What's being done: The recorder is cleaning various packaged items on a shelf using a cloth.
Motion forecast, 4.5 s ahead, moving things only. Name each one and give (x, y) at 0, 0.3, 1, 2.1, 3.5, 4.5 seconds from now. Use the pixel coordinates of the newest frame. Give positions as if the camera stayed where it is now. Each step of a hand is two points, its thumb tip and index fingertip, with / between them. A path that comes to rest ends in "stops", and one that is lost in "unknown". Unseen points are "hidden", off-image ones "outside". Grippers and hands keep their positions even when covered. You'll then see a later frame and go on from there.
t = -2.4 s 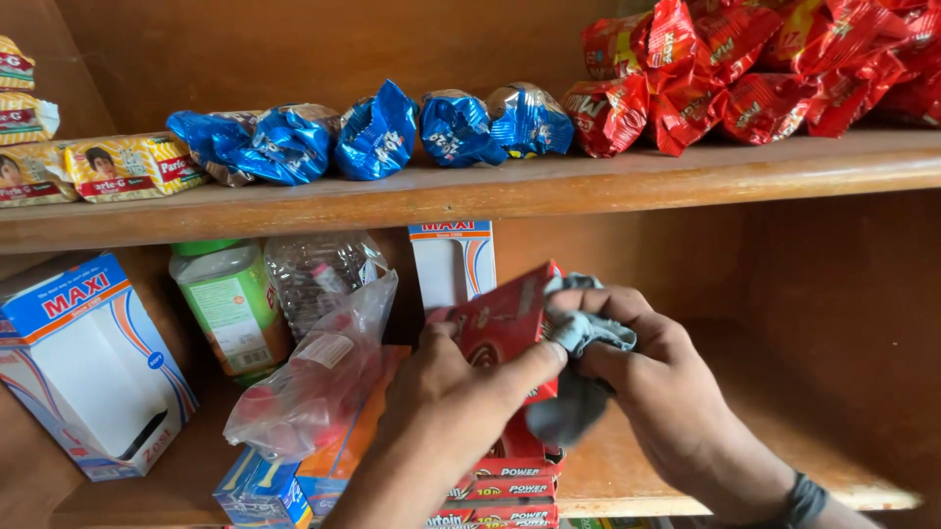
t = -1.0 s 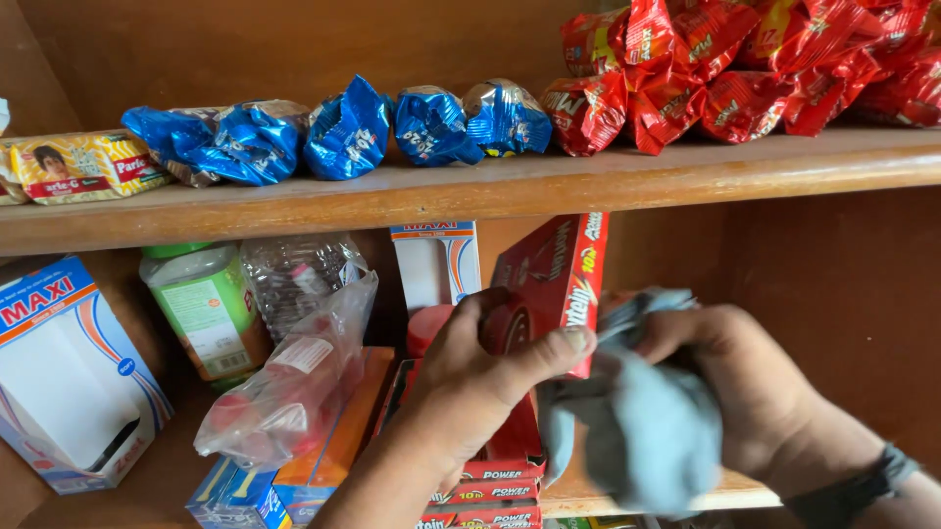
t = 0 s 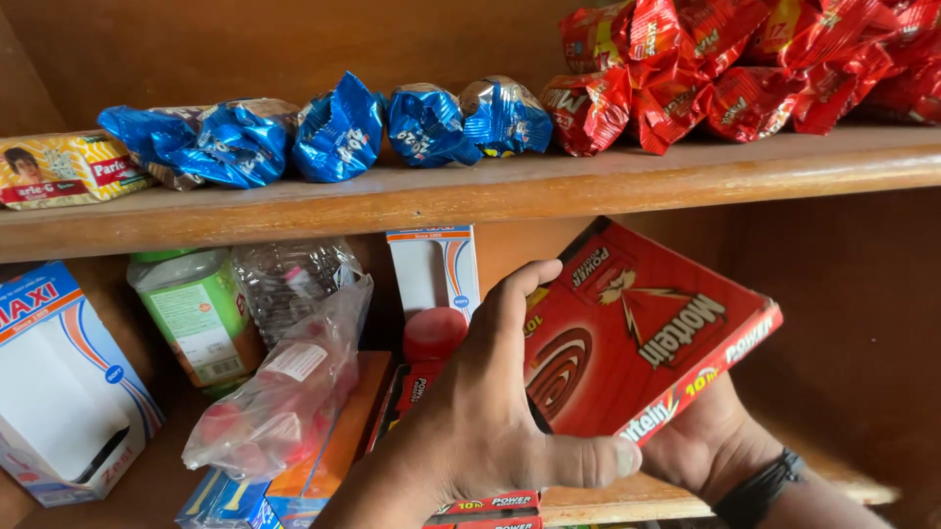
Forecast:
red Mortein box: (635, 335) (668, 353) (570, 327) (481, 406) (435, 419) (430, 458)
grey-blue cloth: hidden hidden (620, 440) (549, 317) (439, 451) (421, 440)
left hand: (625, 455)/(543, 264) (660, 504)/(585, 253) (564, 428)/(505, 233) (488, 506)/(433, 328) (436, 339)/(431, 338) (432, 335)/(433, 329)
right hand: (651, 297)/(572, 299) (670, 296)/(576, 300) (638, 311)/(569, 343) (548, 379)/(534, 358) (487, 493)/(468, 499) (448, 425)/(408, 424)

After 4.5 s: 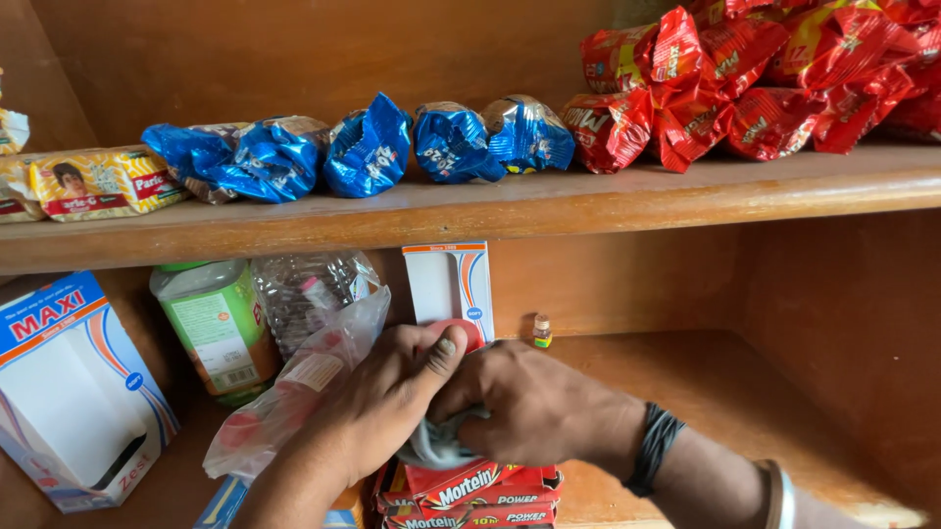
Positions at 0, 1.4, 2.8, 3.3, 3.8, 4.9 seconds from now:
red Mortein box: (448, 456) (485, 418) (484, 353) (542, 385) (459, 335) (493, 338)
grey-blue cloth: (441, 438) (547, 334) (602, 391) (620, 322) (625, 399) (519, 384)
left hand: (454, 334)/(452, 330) (480, 511)/(408, 331) (484, 412)/(370, 281) (497, 354)/(433, 343) (407, 322)/(427, 330) (465, 343)/(463, 324)
right hand: (468, 423)/(428, 422) (563, 305)/(555, 309) (576, 325)/(555, 327) (608, 290)/(595, 300) (621, 335)/(589, 346) (522, 407)/(500, 364)

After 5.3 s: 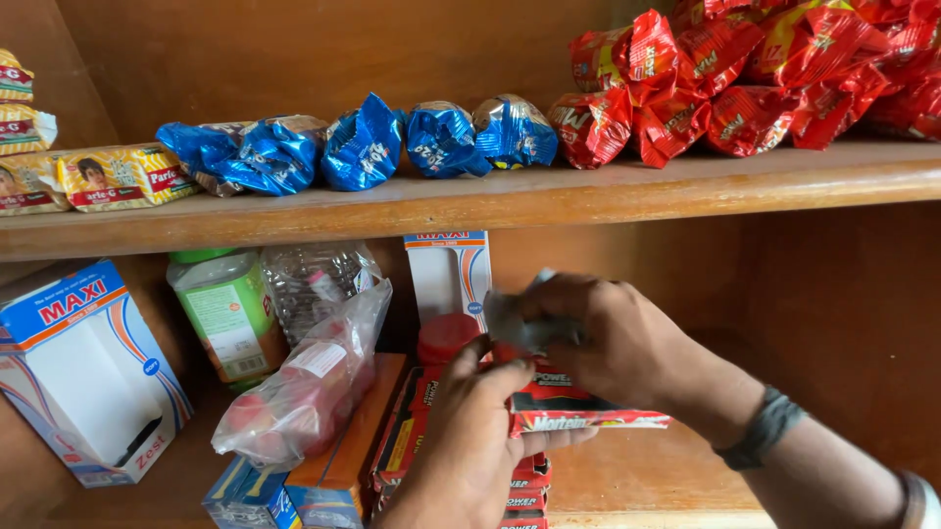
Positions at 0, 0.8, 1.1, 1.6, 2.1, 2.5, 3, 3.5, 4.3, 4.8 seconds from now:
red Mortein box: (573, 394) (554, 375) (506, 342) (547, 369) (507, 356) (479, 344) (462, 320) (524, 327) (500, 385) (459, 371)
grey-blue cloth: (526, 320) (622, 280) (637, 268) (541, 284) (511, 315) (562, 320) (607, 371) (587, 285) (433, 275) (432, 326)
left hand: (520, 361)/(517, 330) (460, 305)/(478, 319) (440, 314)/(460, 325) (490, 338)/(505, 333) (478, 361)/(473, 321) (429, 319)/(403, 292) (397, 295)/(395, 284) (524, 273)/(510, 253) (422, 299)/(499, 284) (386, 306)/(468, 301)
right hand: (552, 345)/(532, 324) (619, 294)/(592, 283) (643, 300)/(650, 252) (540, 331)/(526, 263) (548, 342)/(523, 312) (579, 320)/(571, 278) (621, 312)/(597, 307) (570, 264)/(558, 249) (479, 325)/(440, 288) (480, 402)/(424, 369)

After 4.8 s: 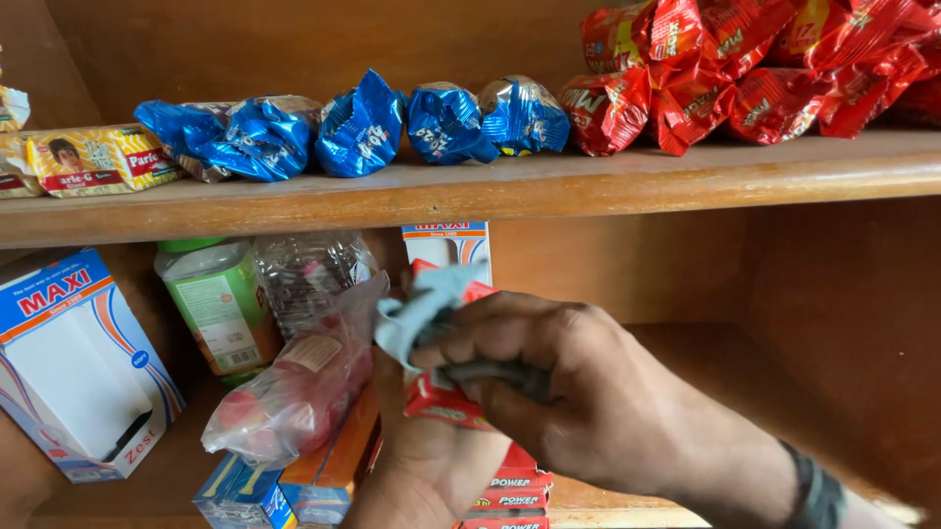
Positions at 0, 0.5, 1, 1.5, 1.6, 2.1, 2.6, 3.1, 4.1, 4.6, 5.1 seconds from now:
red Mortein box: (459, 367) (474, 325) (485, 364) (476, 375) (463, 377) (481, 368) (477, 362) (453, 337) (518, 361) (490, 329) (486, 339)
grey-blue cloth: (434, 320) (468, 439) (518, 252) (461, 266) (448, 296) (515, 303) (401, 325) (405, 373) (572, 268) (556, 334) (573, 333)
left hand: (383, 298)/(469, 295) (400, 314)/(486, 317) (399, 310)/(483, 296) (379, 311)/(484, 276) (386, 315)/(468, 291) (379, 318)/(487, 293) (379, 338)/(500, 306) (380, 325)/(506, 324) (459, 314)/(456, 336) (436, 334)/(449, 328) (440, 331)/(457, 323)
right hand: (484, 402)/(425, 366) (547, 436)/(504, 465) (569, 300)/(524, 260) (529, 347)/(476, 287) (513, 392)/(462, 351) (527, 356)/(506, 317) (469, 413)/(437, 325) (489, 442)/(440, 373) (584, 284)/(569, 253) (561, 352)/(557, 296) (576, 327)/(570, 282)

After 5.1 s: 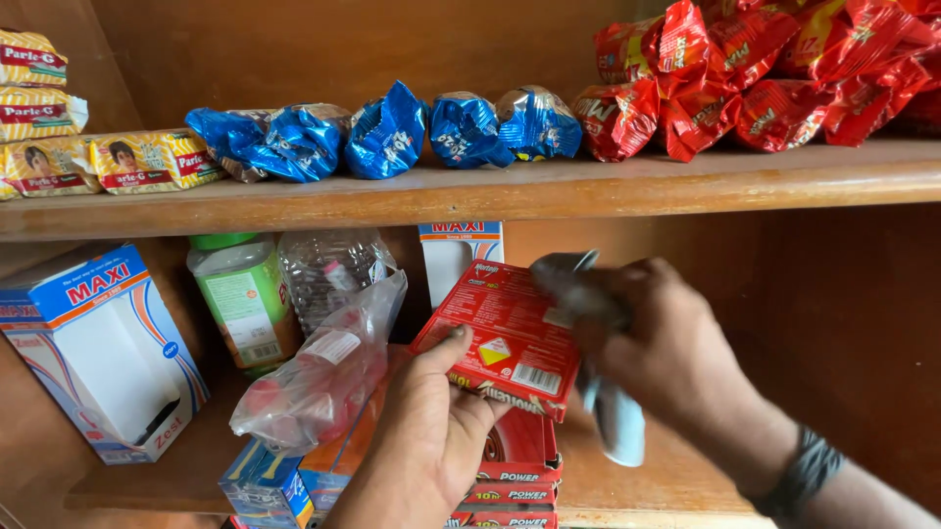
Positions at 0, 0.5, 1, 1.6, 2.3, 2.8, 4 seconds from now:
red Mortein box: (503, 335) (555, 364) (554, 342) (578, 359) (515, 349) (549, 372) (508, 344)
grey-blue cloth: (588, 331) (596, 305) (588, 297) (643, 300) (565, 282) (566, 278) (587, 357)
left hand: (458, 326)/(475, 320) (560, 358)/(523, 299) (552, 362)/(540, 305) (612, 441)/(593, 357) (459, 305)/(473, 303) (462, 311)/(494, 348) (464, 327)/(492, 318)
right hand: (591, 325)/(586, 281) (555, 291)/(555, 230) (583, 296)/(560, 284) (639, 299)/(609, 285) (569, 329)/(562, 324) (556, 310)/(551, 256) (585, 345)/(570, 282)

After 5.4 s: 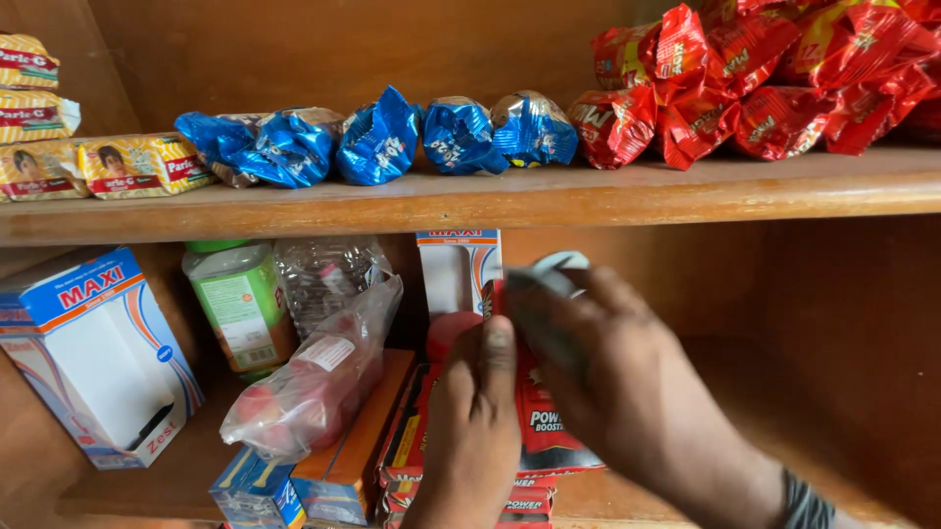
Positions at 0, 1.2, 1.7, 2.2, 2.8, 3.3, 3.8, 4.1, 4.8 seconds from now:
red Mortein box: (537, 385) (521, 380) (513, 417) (501, 442) (534, 410) (532, 406) (579, 406) (535, 401) (527, 416)
grey-blue cloth: (547, 306) (578, 340) (544, 350) (556, 415) (505, 363) (486, 365) (547, 426) (486, 370) (510, 368)
left hand: (512, 326)/(514, 334) (455, 316)/(488, 318) (472, 348)/(434, 364) (572, 398)/(532, 304) (507, 392)/(522, 348) (475, 357)/(460, 349) (561, 387)/(522, 371) (503, 342)/(476, 313) (501, 412)/(462, 325)
right hand: (554, 348)/(526, 304) (589, 400)/(566, 336) (564, 319)/(537, 269) (564, 418)/(525, 330) (563, 377)/(564, 400) (567, 373)/(564, 395) (574, 369)/(563, 381) (574, 363)/(561, 377) (534, 363)/(517, 320)

